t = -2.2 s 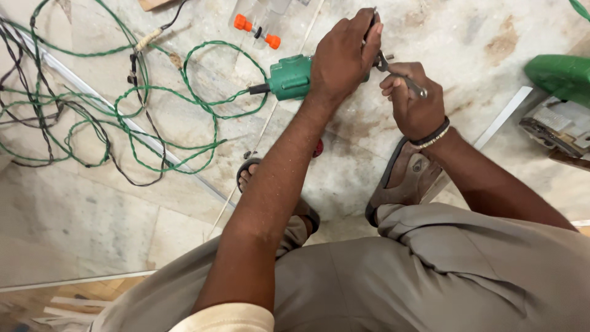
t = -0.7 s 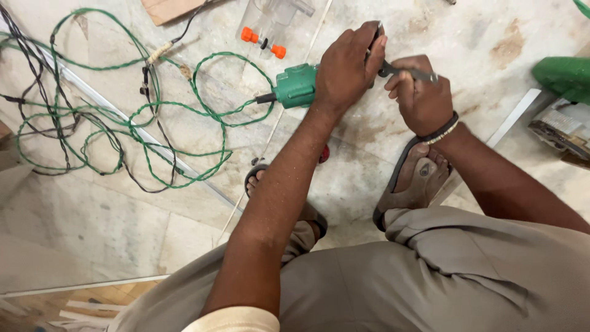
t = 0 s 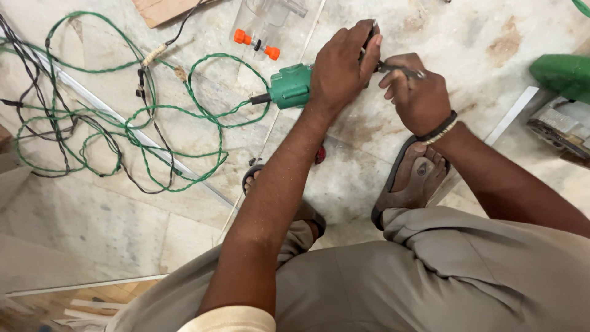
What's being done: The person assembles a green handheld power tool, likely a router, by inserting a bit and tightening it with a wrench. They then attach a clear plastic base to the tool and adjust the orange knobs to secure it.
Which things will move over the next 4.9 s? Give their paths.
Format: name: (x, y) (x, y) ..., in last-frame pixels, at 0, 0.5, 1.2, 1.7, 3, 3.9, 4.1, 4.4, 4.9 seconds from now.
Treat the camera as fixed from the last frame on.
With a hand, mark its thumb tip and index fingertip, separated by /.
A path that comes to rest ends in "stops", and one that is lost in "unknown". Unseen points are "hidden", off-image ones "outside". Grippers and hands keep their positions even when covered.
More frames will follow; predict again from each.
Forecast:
larger steel wrench: (402, 70) (402, 74) (399, 43) (415, 59) (413, 18) (401, 73) (398, 69) (397, 24) (398, 52)
smaller steel wrench: (371, 37) (367, 40) (368, 41) (367, 49) (374, 46) (370, 35) stops
left hand: (380, 41)/(373, 29) (376, 43)/(369, 32) (376, 47)/(368, 31) (377, 51)/(370, 38) (378, 59)/(372, 42) (377, 41)/(368, 28) (378, 42)/(370, 30) (378, 49)/(370, 33) (375, 42)/(367, 28)
right hand: (397, 66)/(391, 63) (394, 69)/(393, 68) (387, 49)/(385, 54) (417, 48)/(412, 56) (421, 12)/(411, 16) (395, 69)/(389, 66) (390, 64)/(385, 63) (389, 33)/(386, 39) (389, 48)/(386, 54)

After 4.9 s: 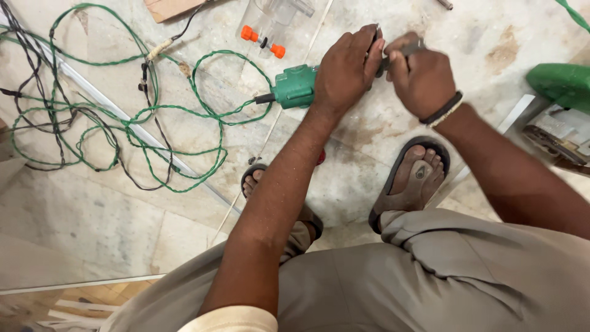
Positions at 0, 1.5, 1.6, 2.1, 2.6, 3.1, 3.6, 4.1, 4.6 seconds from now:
green handheld router: (306, 86) (314, 65) (315, 61) (314, 68) (314, 62) (316, 51) (315, 46) (315, 63) (314, 84)
larger steel wrench: (404, 53) hidden hidden hidden hidden hidden hidden outside (396, 16)
smaller steel wrench: (375, 38) (370, 35) (370, 30) (362, 36) (363, 24) (366, 13) (363, 14) (364, 34) (363, 39)
left hand: (382, 41)/(375, 27) (381, 40)/(372, 23) (382, 38)/(370, 18) (375, 36)/(363, 18) (374, 27)/outside (376, 6)/(375, 5) outside/(371, 16) (375, 20)/(373, 28) (371, 30)/(375, 32)
right hand: (395, 48)/(392, 54) outside (381, 0)/outside outside outside outside outside outside outside/(386, 3)

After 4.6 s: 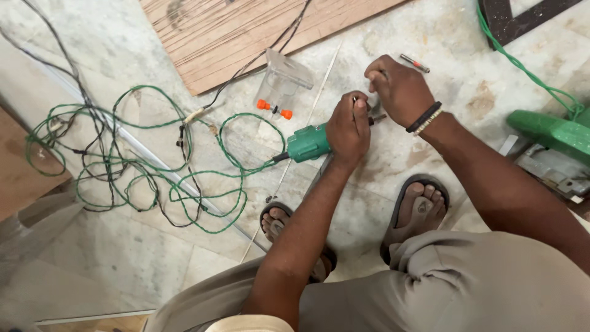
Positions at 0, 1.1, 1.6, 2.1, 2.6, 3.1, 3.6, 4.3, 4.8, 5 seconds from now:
green handheld router: (317, 140) (317, 139) (315, 140) (317, 136) (317, 147) (318, 146) (319, 150) (339, 149) stops
larger steel wrench: (381, 85) (373, 154) (365, 115) (359, 54) (348, 25) (369, 63) (387, 95) (452, 160) stops
smaller steel wrench: (355, 104) (349, 92) (347, 90) (351, 86) (339, 90) (338, 87) (358, 96) (401, 128) (403, 144) (405, 137)
left hand: (360, 98)/(365, 98) (355, 87)/(355, 74) (354, 86)/(354, 78) (357, 83)/(358, 86) (348, 82)/(348, 87) (346, 81)/(344, 83) (366, 90)/(368, 92) (397, 107)/(401, 112) (408, 139)/(402, 132) (413, 144)/(398, 129)
right hand: (372, 72)/(371, 74) (381, 135)/(377, 133) (372, 119)/(369, 123) (381, 88)/(365, 94) (368, 58)/(356, 47) (363, 75)/(350, 80) (386, 115)/(379, 111) (436, 129)/(441, 115) (432, 129)/(442, 107) (432, 132)/(442, 109)

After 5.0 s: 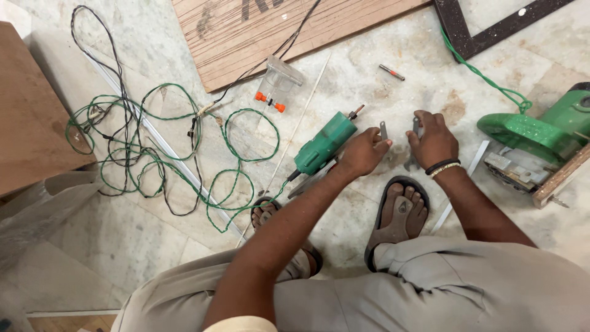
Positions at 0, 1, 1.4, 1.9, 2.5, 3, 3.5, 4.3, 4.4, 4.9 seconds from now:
green handheld router: (327, 142) (327, 142) (327, 142) (331, 136) (273, 152) (269, 149) (267, 146) (267, 143) (266, 146) (241, 139)
larger steel wrench: (415, 144) hidden hidden (342, 154) stops
smaller steel wrench: (384, 137) hidden hidden hidden hidden hidden hidden hidden hidden (357, 141)
clear plastic router base with orange knobs: (277, 83) (294, 76) (319, 49) (382, 32) outside (291, 46) (274, 62) (269, 90) (271, 96) (249, 87)
left hand: (390, 142)/(379, 131) (297, 90)/(280, 95) (301, 63)/(307, 70) (337, 153)/(324, 132) (274, 159)/(297, 144) (273, 155)/(296, 140) (278, 152)/(292, 138) (272, 137)/(287, 122) (272, 144)/(286, 128) (246, 152)/(245, 89)
right hand: (409, 134)/(417, 114) (353, 135)/(357, 127) (338, 45)/(321, 50) (405, 36)/(364, 35) outside (306, 59)/(268, 45) (288, 71)/(258, 67) (286, 92)/(249, 101) (286, 103)/(249, 101) (288, 133)/(258, 61)

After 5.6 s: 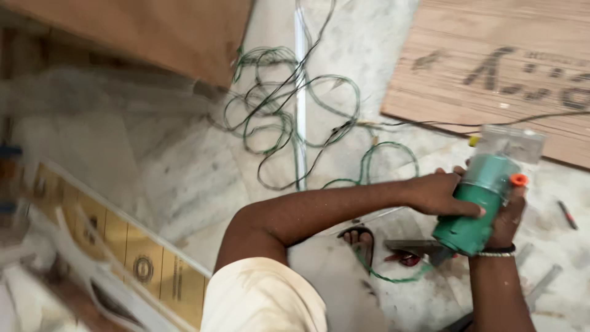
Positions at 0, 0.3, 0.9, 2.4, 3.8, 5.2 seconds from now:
green handheld router: (475, 205) (459, 207) (459, 206) (505, 225) (444, 236) (359, 270)
clear plastic router base with orange knobs: (502, 161) (477, 162) (480, 159) (541, 167) (442, 206) (352, 247)
long aluminium strip: (301, 111) (273, 143) (301, 172) hidden (310, 180) (290, 208)
green twisted power cord: (300, 124) (300, 124) (290, 161) hidden (357, 189) (357, 189)
black twisted cable with taped joint: (343, 128) (343, 128) (328, 178) hidden (369, 159) (369, 159)
left hand: (469, 208)/(463, 200) (303, 145)/(291, 141) (302, 216)/(297, 215) unknown
right hand: (523, 194)/(479, 165) (500, 192)/(453, 175) (502, 190)/(458, 167) (560, 227)/(489, 170) (439, 245)/(439, 193) (356, 290)/(356, 250)

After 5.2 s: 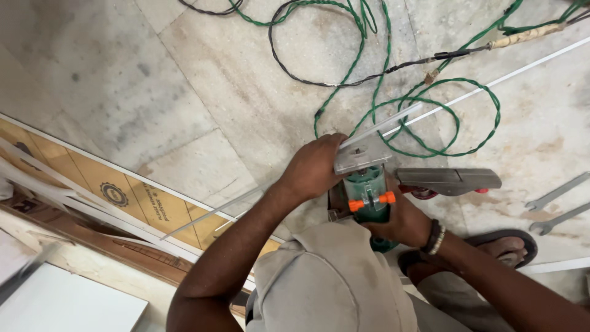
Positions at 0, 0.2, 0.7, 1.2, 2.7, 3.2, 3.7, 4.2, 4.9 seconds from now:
long aluminium strip: (290, 172) (287, 172) (282, 174) (264, 172) (234, 182) (235, 179) (233, 181) stops
left hand: (355, 170)/(344, 137) (347, 173)/(342, 143) (347, 173)/(342, 145) (340, 138)/(339, 147) (340, 150)/(342, 145) (340, 147)/(343, 143) (342, 146)/(343, 143) (343, 143)/(344, 140) (341, 176)/(348, 133)
right hand: (364, 227)/(370, 176) (362, 229)/(368, 199) (357, 225)/(370, 199) (363, 222)/(373, 195) (380, 215)/(369, 201) (377, 214)/(371, 188) (369, 219)/(367, 201) (366, 218)/(368, 204) (366, 218)/(372, 198)

